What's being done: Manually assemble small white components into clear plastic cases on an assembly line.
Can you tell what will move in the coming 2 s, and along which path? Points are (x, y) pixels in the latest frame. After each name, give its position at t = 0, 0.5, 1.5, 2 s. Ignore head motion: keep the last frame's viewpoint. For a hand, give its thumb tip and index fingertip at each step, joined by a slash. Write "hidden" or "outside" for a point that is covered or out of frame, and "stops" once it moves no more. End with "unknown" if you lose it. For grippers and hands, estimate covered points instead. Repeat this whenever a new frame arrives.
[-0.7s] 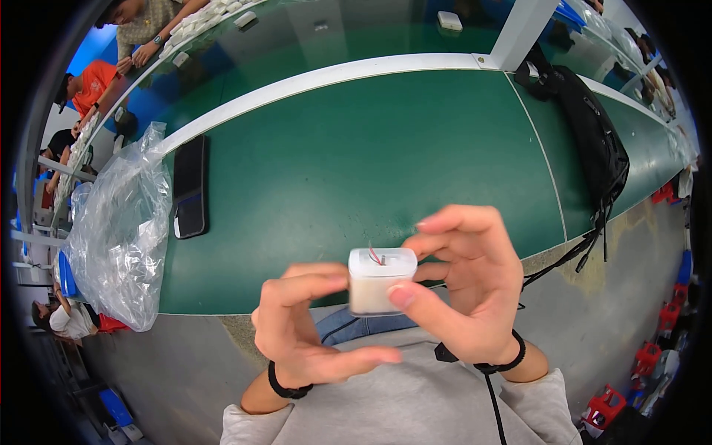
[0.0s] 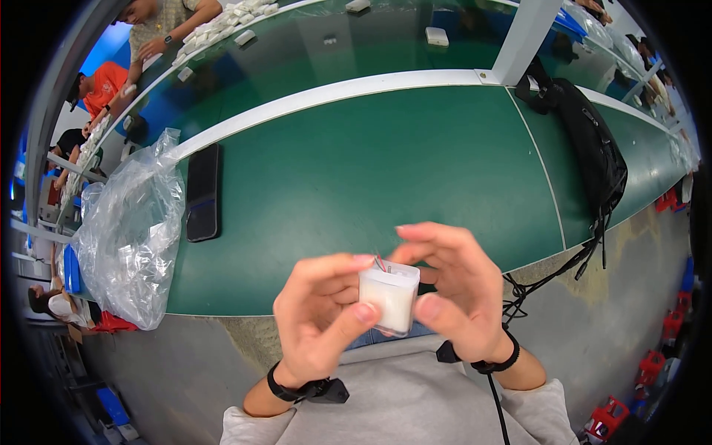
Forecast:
white charger case with wires: (388, 297) (382, 278) (288, 68) (257, 56)
left hand: (375, 307)/(353, 248) (364, 298)/(344, 235) (280, 77)/(278, 58) (209, 165)/(204, 125)
right hand: (411, 297)/(402, 237) (393, 297)/(408, 237) (407, 212)/(409, 183) (416, 214)/(434, 224)

